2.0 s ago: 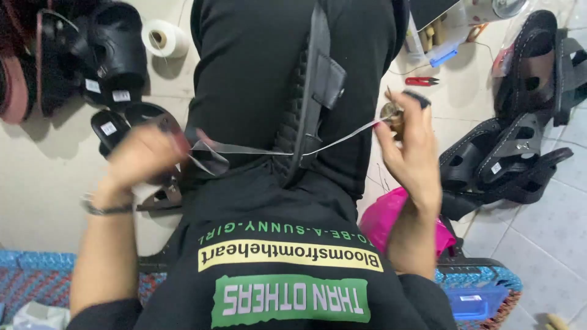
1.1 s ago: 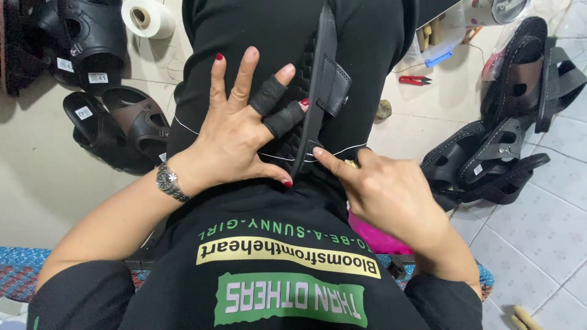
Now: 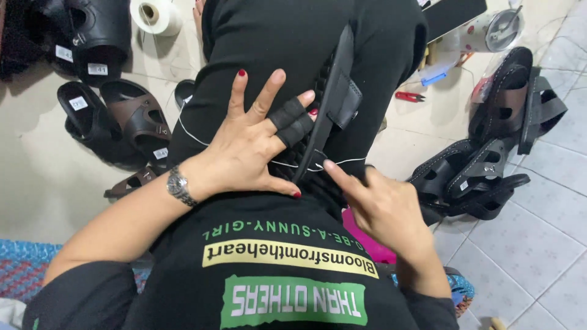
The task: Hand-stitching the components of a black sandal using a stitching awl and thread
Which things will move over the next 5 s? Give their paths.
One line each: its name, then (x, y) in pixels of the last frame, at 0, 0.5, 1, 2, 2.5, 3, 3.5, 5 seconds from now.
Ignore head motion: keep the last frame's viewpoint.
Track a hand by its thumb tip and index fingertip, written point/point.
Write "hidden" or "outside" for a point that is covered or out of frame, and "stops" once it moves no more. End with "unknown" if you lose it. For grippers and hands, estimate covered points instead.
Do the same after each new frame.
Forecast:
black sandal: (331, 105) (326, 108) (328, 104) (320, 100) (326, 111) (322, 106) (333, 106) (333, 106)
wooden-handled stitching awl: (344, 179) (341, 176) (316, 164) (361, 190) (336, 174) (355, 173) (378, 173) hidden
white stitching thread: (305, 169) (305, 169) (305, 169) (301, 159) (309, 167) (309, 164) (317, 168) (305, 166)
left hand: (298, 191)/(315, 111) (291, 194)/(314, 116) (293, 193)/(301, 117) (282, 192)/(266, 121) (299, 199)/(299, 138) (151, 103)/(134, 77) (294, 173)/(292, 152) (299, 190)/(318, 116)
right hand: (350, 192)/(330, 161) (338, 189)/(318, 158) (319, 178)/(313, 155) (332, 200)/(338, 168) (352, 193)/(341, 178) unknown

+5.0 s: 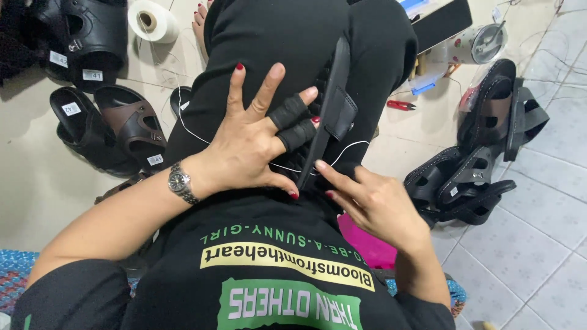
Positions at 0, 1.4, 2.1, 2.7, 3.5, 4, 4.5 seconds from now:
wooden-handled stitching awl: hidden (340, 187) (331, 175) (323, 164) (362, 193) (337, 176) hidden
white stitching thread: (303, 172) (303, 172) (303, 172) (299, 170) (299, 161) (308, 166) (308, 159)
left hand: (295, 195)/(314, 122) (252, 156)/(244, 127) (285, 193)/(312, 119) (271, 187)/(268, 172) (284, 194)/(273, 124) (296, 191)/(295, 135) (148, 88)/(134, 76)
right hand: (334, 191)/(321, 162) (357, 206)/(344, 173) (332, 184)/(314, 160) (326, 177)/(330, 166) (330, 196)/(336, 172) (354, 199)/(342, 184) (557, 220)/(547, 229)

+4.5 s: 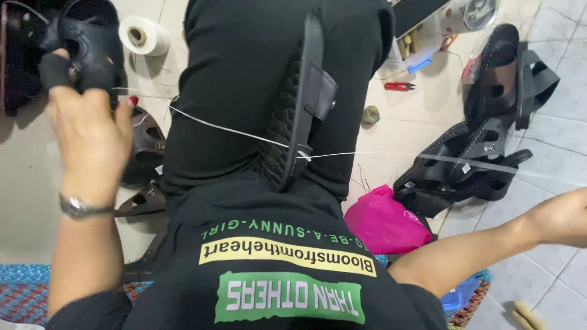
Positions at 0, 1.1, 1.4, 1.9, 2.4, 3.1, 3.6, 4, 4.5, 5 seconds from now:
wooden-handled stitching awl: hidden (318, 157) (312, 155) (302, 151) (306, 147) (303, 150) (359, 188) (349, 168) (322, 162) (349, 156)
white stitching thread: (299, 154) (292, 160) (292, 160) (292, 160) (281, 154) (293, 154) (290, 156) (290, 150) (296, 151) (302, 153)
left hand: (135, 101)/(121, 91) (195, 133)/(172, 88) (280, 182)/(294, 99) (280, 178)/(290, 101) (249, 140)/(250, 119) (272, 160)/(275, 137) (275, 187)/(266, 145) (288, 188)/(273, 117) (275, 177)/(269, 129) (207, 152)/(207, 126)
right hand: (583, 193)/(573, 204) (342, 173)/(326, 145) (334, 170)/(310, 148) (317, 165)/(302, 138) (314, 158)/(309, 145) (313, 156)/(310, 146) (346, 203)/(343, 161) (318, 186)/(320, 168) (336, 170)/(314, 150) (482, 165)/(487, 170)

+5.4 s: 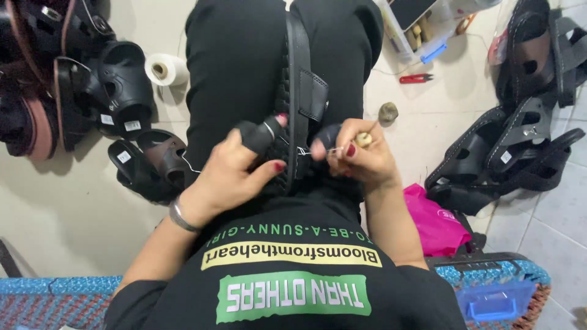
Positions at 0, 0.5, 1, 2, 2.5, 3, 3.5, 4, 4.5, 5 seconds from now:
black sandal: (299, 99) (308, 102) (294, 90) (360, 89) (366, 106) (366, 106) (366, 106) (318, 92) (329, 86) (307, 66)
wooden-handled stitching awl: (364, 139) (403, 121) (339, 115) (370, 180) (456, 144) (447, 124) (434, 96) (337, 127) (301, 124) (308, 121)
white stitching thread: (299, 150) (303, 146) (289, 150) (312, 155) (287, 146) (270, 139) (291, 142) (296, 139) (296, 139) (299, 131)
left hand: (278, 164)/(277, 136) (213, 175)/(202, 191) (286, 175)/(286, 134) (292, 192)/(282, 174) unknown
right hand: (342, 149)/(337, 155) (372, 118)/(377, 110) (313, 131)/(309, 99) (351, 193)/(342, 170) (437, 148)/(435, 147) (424, 75)/(426, 66) (433, 100)/(427, 91) (329, 138)/(307, 114) (310, 134)/(295, 113) (314, 128)/(310, 116)

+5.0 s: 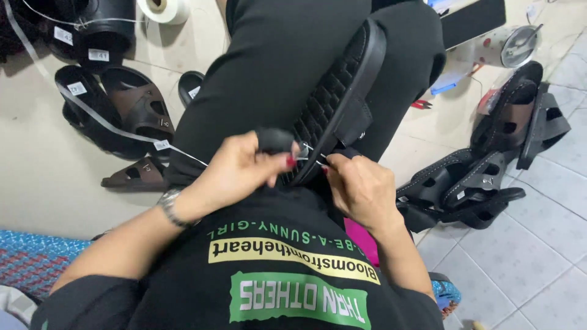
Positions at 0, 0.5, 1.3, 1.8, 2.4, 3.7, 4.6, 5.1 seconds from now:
wooden-handled stitching awl: (326, 158) (375, 207) (338, 172) (536, 240) (395, 160) hidden (380, 201) (350, 176)
white stitching thread: (310, 159) (304, 153) (316, 154) (311, 154) (316, 156) (312, 162) (314, 155) (323, 153)
left hand: (290, 167)/(299, 145) (298, 172)/(293, 128) (302, 178)/(305, 132) (213, 107)/(223, 86) (300, 177)/(262, 177) (306, 181)/(337, 105) (294, 180)/(280, 112) (319, 182)/(321, 126)
right hand: (329, 167)/(330, 155) (362, 206)/(361, 176) (359, 190)/(343, 168) (528, 218)/(551, 211) (376, 147)/(376, 154) (335, 169)/(330, 150) (345, 204)/(366, 175) (338, 161)/(340, 156)

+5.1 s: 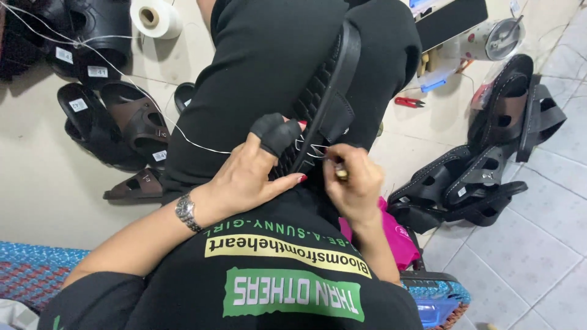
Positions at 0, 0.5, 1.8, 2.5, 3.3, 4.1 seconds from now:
black sandal: (326, 103) (322, 104) (300, 86) (317, 92) (318, 110) (320, 109)
wooden-handled stitching awl: (340, 171) (542, 202) (372, 141) (328, 132) (352, 164) (315, 156)
white stitching thread: (306, 147) (315, 146) (305, 133) (304, 154) stops
left hand: (307, 176)/(302, 121) (138, 77)/(114, 87) (283, 172)/(270, 137) (296, 180)/(283, 155) (277, 176)/(316, 88) (278, 180)/(314, 96)
right hand: (327, 156)/(327, 151) (538, 180)/(547, 184) (347, 132)/(364, 97) (326, 137)/(325, 120) (344, 170)/(328, 144) (327, 172)/(321, 152)

